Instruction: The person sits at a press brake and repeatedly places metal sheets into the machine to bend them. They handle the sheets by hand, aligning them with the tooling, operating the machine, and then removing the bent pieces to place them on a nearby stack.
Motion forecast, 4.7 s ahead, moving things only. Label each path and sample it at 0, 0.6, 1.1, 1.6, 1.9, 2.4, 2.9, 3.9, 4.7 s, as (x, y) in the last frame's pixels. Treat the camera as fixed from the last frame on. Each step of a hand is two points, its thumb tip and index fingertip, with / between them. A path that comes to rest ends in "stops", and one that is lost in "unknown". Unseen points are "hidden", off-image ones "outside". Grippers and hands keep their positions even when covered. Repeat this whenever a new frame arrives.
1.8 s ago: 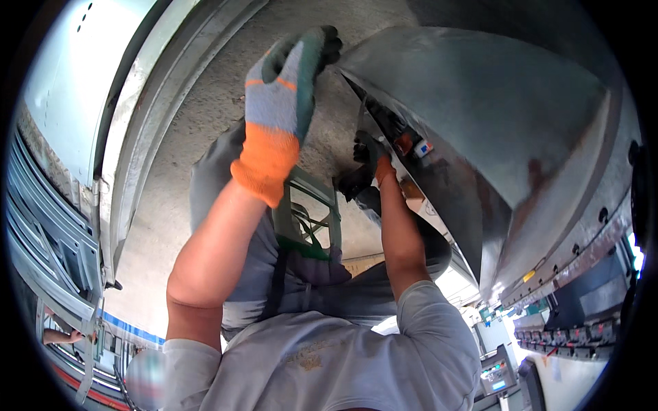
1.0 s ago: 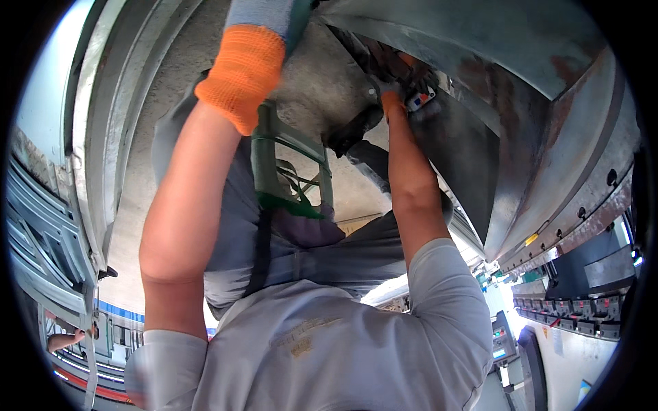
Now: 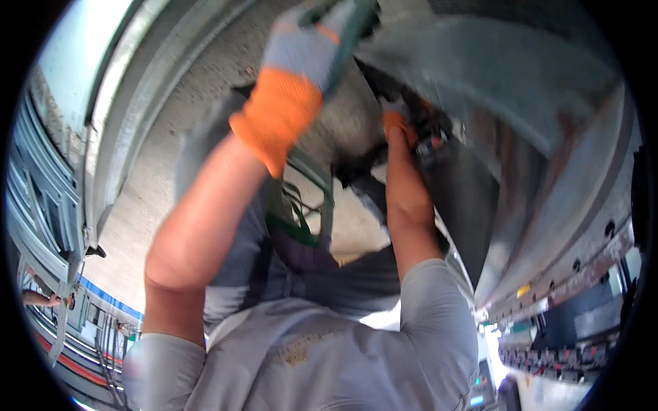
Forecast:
short steel punch segment: hidden hidden (375, 97) (338, 223) (488, 328) hidden hidden hidden hidden
left hand: (349, 22)/(356, 8) (319, 16)/(333, 13) (303, 25)/(311, 6) (331, 217)/(332, 199) (422, 286)/(463, 276) unknown
right hand: (384, 96)/(400, 89) (400, 90)/(413, 87) (383, 99)/(390, 92) (318, 265)/(371, 231) (489, 332)/(523, 326) (511, 272)/(532, 276) (520, 269)/(538, 271) unknown

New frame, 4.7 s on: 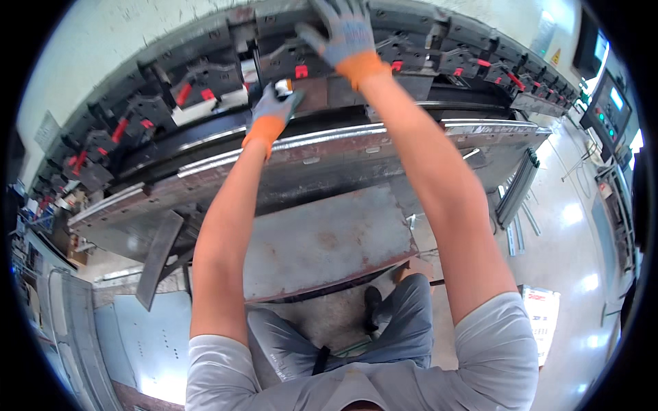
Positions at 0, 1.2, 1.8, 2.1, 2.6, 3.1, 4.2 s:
left hand: (298, 92)/(273, 88) (301, 127)/(275, 137) (308, 128)/(283, 135) (309, 129)/(287, 135) (305, 134)/(278, 130) (223, 336)/(215, 333) (143, 368)/(138, 372)
right hand: (303, 29)/outside (368, 238)/(378, 214) (371, 239)/(379, 214) (371, 238)/(381, 214) (375, 235)/(380, 213) (378, 227)/(382, 210) (111, 317)/(107, 297)

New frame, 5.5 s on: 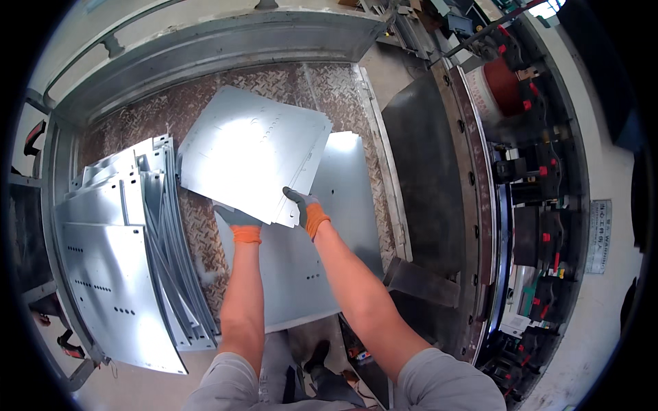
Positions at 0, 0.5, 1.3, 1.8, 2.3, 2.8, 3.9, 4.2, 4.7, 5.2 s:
stack of flat metal sheets: (255, 152) (271, 215) (313, 281) (430, 403) (432, 399) (426, 398) outside stops
left hand: (241, 193)/(244, 181) (274, 262)/(266, 261) (263, 276)/(273, 272) (351, 388)/(357, 380) (375, 385)/(376, 377) (395, 344)/(399, 327) outside/(384, 410) (383, 408)/(385, 401) (417, 408)/(414, 406) (424, 409)/(421, 408)
right hand: (287, 190)/(285, 193) (320, 287)/(345, 272) (326, 306)/(324, 301) (425, 397)/(436, 383) (415, 387)/(430, 382) (409, 402)/(412, 403) outside outside outside outside

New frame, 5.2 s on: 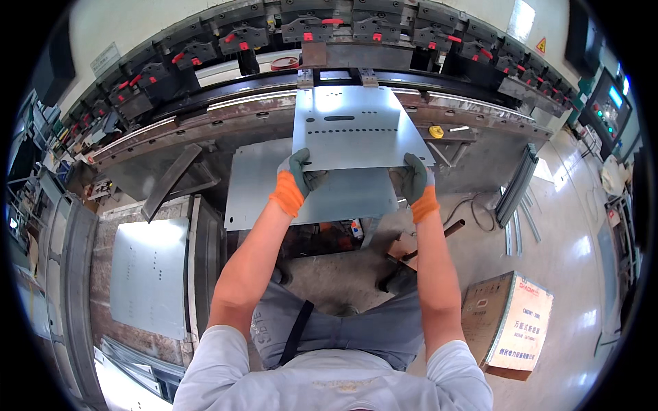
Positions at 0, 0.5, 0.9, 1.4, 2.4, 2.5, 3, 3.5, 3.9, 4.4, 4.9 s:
perforated metal sheet with slot: (353, 126) (354, 128) (354, 127) (354, 128) (354, 66) (356, 64) (356, 63) (355, 64) (351, 86) (418, 145) (360, 126)
left hand: (304, 150)/(312, 155) (306, 151)/(312, 156) (306, 151)/(313, 156) (307, 152)/(314, 155) (266, 51)/(307, 67) (279, 45)/(313, 62) (281, 51)/(310, 60) (280, 52)/(310, 59) (296, 77)/(307, 76) (364, 141)/(383, 144) (289, 145)/(297, 145)
right hand: (408, 157)/(404, 155) (409, 159)/(406, 156) (409, 159)/(405, 156) (409, 160)/(405, 156) (405, 264)/(397, 263) (403, 266)/(397, 262) (401, 266)/(395, 263) (399, 268)/(395, 264) (400, 266)/(398, 259) (431, 189)/(434, 184) (419, 157)/(419, 146)

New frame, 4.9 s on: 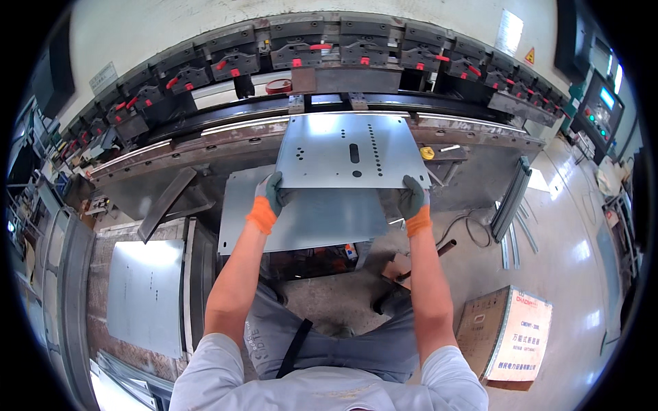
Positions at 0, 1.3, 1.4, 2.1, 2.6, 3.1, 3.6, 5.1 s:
perforated metal sheet with slot: (347, 151) (348, 142) (347, 142) (349, 139) (345, 95) (356, 93) (355, 93) (370, 180)
left hand: (279, 171)/(287, 170) (291, 166)/(295, 164) (291, 166)/(294, 164) (293, 160)/(299, 160) (257, 80)/(287, 89) (278, 84)/(299, 87) (278, 86)/(295, 86) (295, 184)/(312, 184)
right hand: (407, 180)/(407, 168) (410, 162)/(410, 159) (409, 161)/(409, 158) (417, 152)/(413, 149) (430, 234)/(410, 229) (408, 274)/(395, 275) (406, 275)/(392, 278) (401, 229)/(401, 221)

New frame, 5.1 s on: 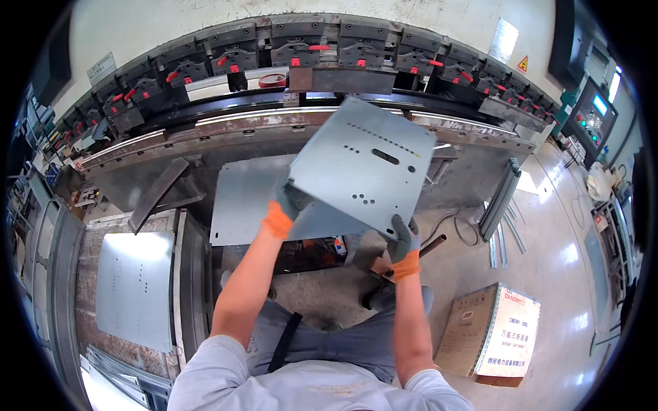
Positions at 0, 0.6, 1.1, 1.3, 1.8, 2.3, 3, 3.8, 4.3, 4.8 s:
perforated metal sheet with slot: (365, 164) (330, 150) (334, 145) (332, 143) (334, 139) (336, 137) (341, 70) (342, 68) (345, 68) (341, 78)
left hand: (287, 167)/(304, 169) (277, 177)/(276, 171) (284, 173)/(281, 165) (282, 172)/(279, 164) (283, 167)/(279, 160) (283, 165)/(280, 157) (249, 68)/(289, 74) (270, 55)/(294, 65) (269, 54)/(295, 64) (267, 65)/(284, 64)
right hand: (397, 216)/(396, 208) (389, 176)/(387, 174) (396, 170)/(393, 168) (394, 168)/(392, 166) (399, 163)/(397, 161) (401, 162)/(399, 162) (433, 184)/(415, 185) (394, 275)/(384, 277) (393, 276)/(383, 278) (388, 274)/(380, 274)

